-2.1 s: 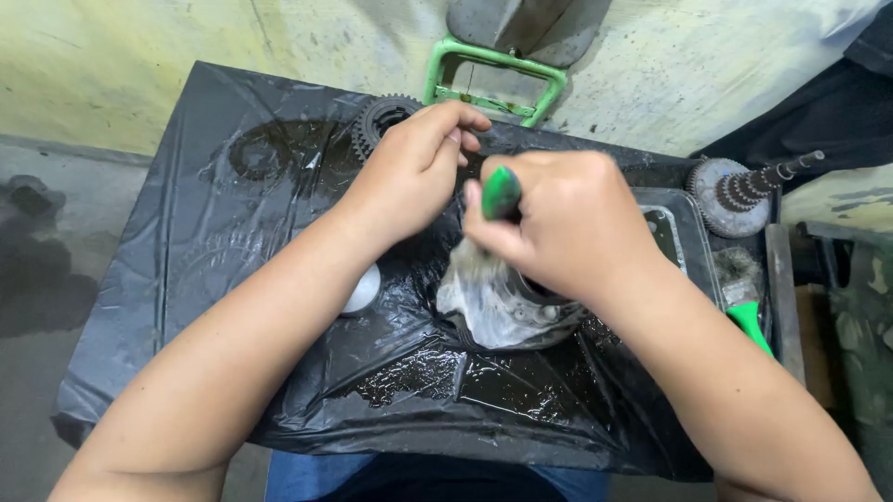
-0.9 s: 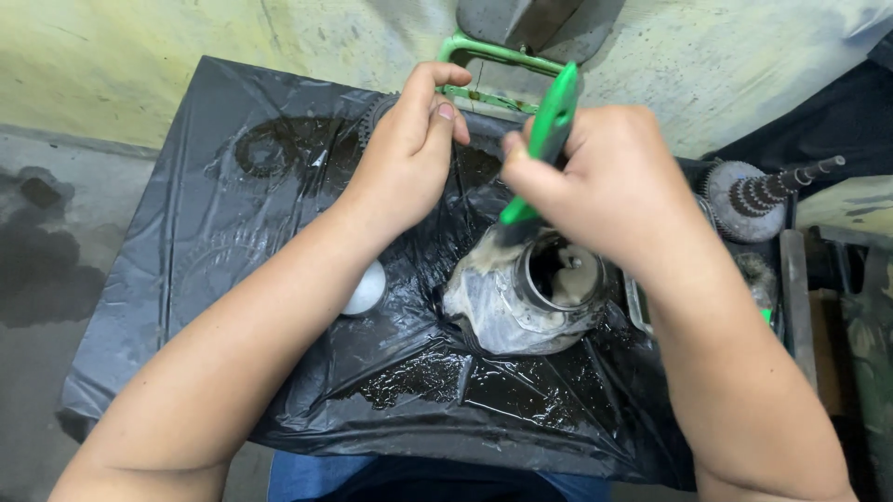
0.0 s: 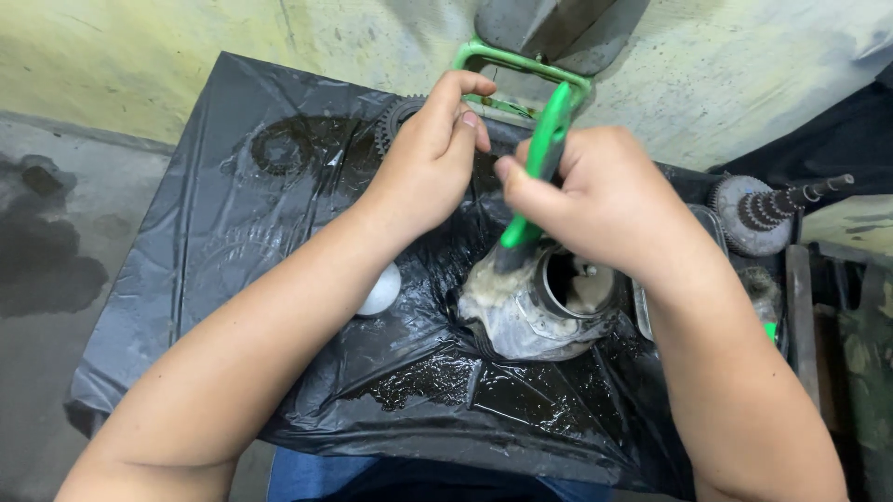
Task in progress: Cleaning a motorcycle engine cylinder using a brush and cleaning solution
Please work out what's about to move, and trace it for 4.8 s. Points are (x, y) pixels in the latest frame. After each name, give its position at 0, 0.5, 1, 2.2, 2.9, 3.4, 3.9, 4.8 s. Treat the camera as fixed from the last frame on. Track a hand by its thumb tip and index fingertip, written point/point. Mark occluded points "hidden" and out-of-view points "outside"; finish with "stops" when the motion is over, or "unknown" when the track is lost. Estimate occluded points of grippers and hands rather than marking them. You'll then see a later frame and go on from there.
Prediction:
green-handled paintbrush: (532, 191) (585, 146) (589, 140) (559, 168) (500, 210) (533, 185) (631, 162) (653, 172)
left hand: (468, 122)/(491, 92) (465, 118)/(490, 90) (469, 122)/(493, 96) (466, 130)/(499, 107) (464, 129)/(496, 106) (468, 127)/(496, 112) (471, 128)/(499, 114) (474, 127)/(500, 120)
right hand: (506, 173)/(538, 210) (569, 120)/(610, 158) (575, 109)/(600, 162) (542, 150)/(579, 191) (481, 194)/(511, 209) (518, 161)/(557, 202) (613, 133)/(650, 195) (640, 136)/(657, 196)

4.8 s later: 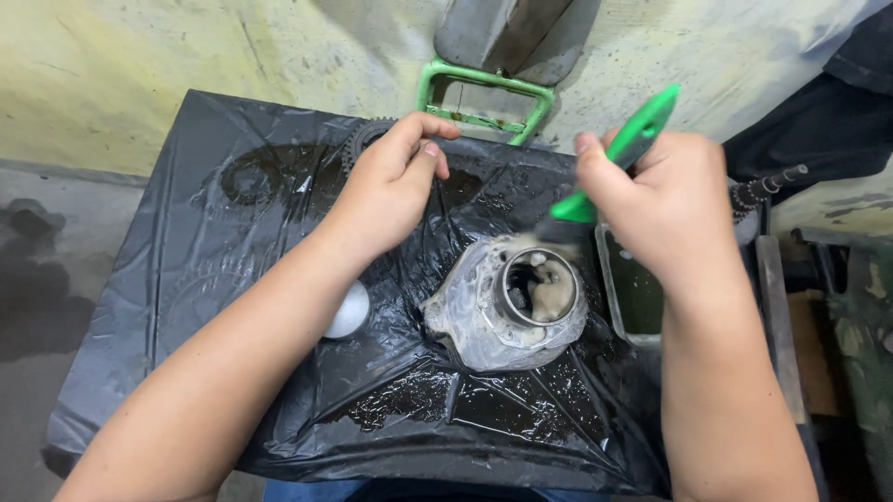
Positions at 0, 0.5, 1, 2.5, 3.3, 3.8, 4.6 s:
green-handled paintbrush: (600, 179) (574, 180) (567, 185) (613, 191) (691, 213) (560, 260) (551, 277)
left hand: (429, 148)/(455, 139) (428, 147)/(455, 142) (430, 152)/(455, 145) (438, 158)/(463, 156) stops
right hand: (584, 145)/(606, 201) (559, 152)/(585, 201) (548, 159)/(590, 215) (604, 170)/(586, 194) (690, 170)/(651, 203) (518, 238)/(566, 261) (496, 278)/(551, 282)

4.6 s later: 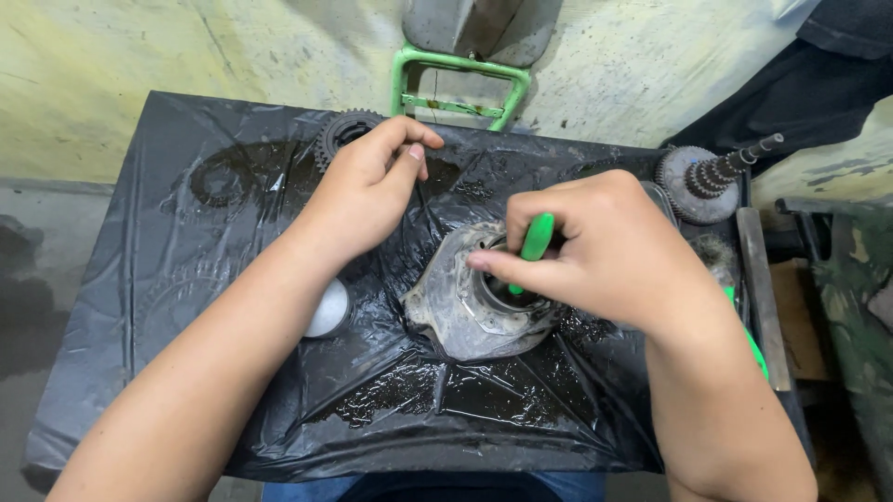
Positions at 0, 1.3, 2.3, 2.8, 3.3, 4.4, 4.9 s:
green-handled paintbrush: (526, 262) (523, 253) (534, 249) (522, 251) (520, 249) (550, 243) (530, 255)
right hand: (471, 267)/(526, 267) (483, 235)/(516, 235) (495, 234)/(532, 236) (476, 267)/(504, 253) (480, 261)/(495, 229) (546, 203)/(567, 222) (517, 220)/(543, 244)

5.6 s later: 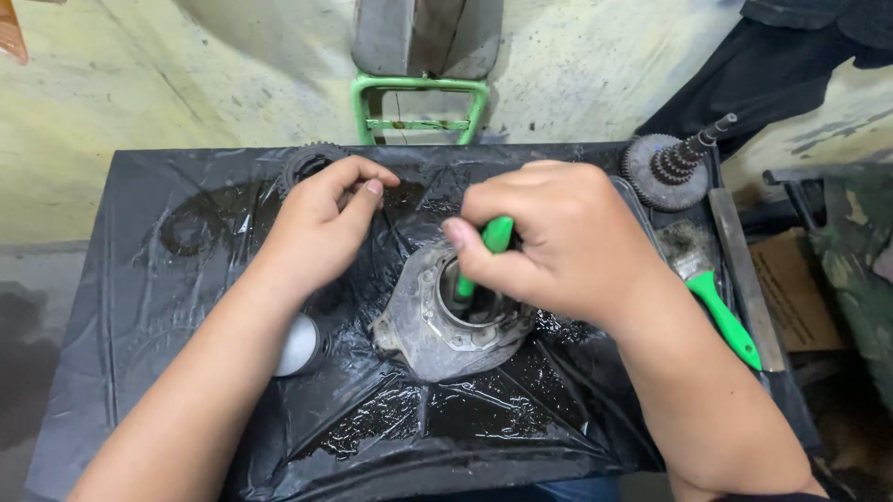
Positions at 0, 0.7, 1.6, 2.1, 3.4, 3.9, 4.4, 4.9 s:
green-handled paintbrush: (476, 265) (475, 280) (484, 258) (473, 285) (494, 254) (526, 249) (490, 288) (536, 272)
left hand: (378, 188)/(397, 188) (380, 189)/(399, 190) (385, 193)/(402, 196) (385, 194)/(402, 199) (390, 198)/(405, 202) (390, 201)/(405, 203) stops
right hand: (445, 237)/(493, 267) (442, 251)/(489, 276) (444, 218)/(489, 251) (426, 251)/(495, 299) (458, 199)/(479, 255) (513, 166)/(519, 236) (461, 281)/(536, 283) (560, 271)/(542, 279)

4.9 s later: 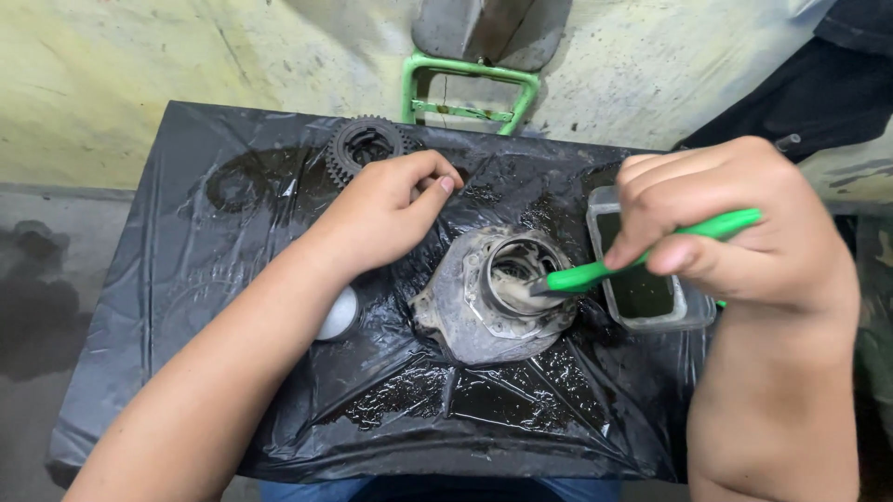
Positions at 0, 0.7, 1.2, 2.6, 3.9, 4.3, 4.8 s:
green-handled paintbrush: (621, 261) (556, 256) (577, 247) (665, 254) (677, 194) (665, 231) (653, 234)
left hand: (445, 185)/(457, 190) (446, 189)/(458, 194) (448, 190)/(457, 196) (454, 198)/(456, 203) stops
right hand: (662, 260)/(616, 271) (520, 265)/(552, 251) (533, 235)/(589, 229) (649, 248)/(650, 243) (676, 135)/(673, 168) (693, 186)/(683, 196) (697, 188)/(662, 227)

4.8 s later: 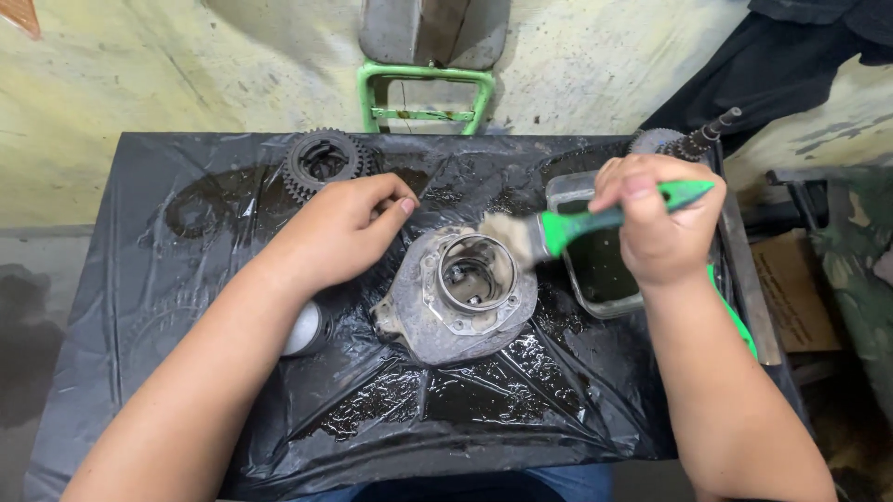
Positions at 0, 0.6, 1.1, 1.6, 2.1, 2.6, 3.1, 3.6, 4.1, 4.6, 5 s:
green-handled paintbrush: (594, 220) (612, 223) (607, 230) (600, 222) (602, 225) (627, 238) (607, 227) (592, 221) (578, 221) (600, 234) (615, 207)
right hand: (627, 171)/(604, 212) (655, 161)/(624, 212) (580, 189)/(566, 242) (588, 177)/(568, 221) (603, 177)/(569, 222) (642, 202)/(593, 239) (617, 176)/(583, 227) (603, 213)/(578, 194) (585, 235)/(565, 213) (595, 248)/(594, 240) (609, 212)/(605, 205)

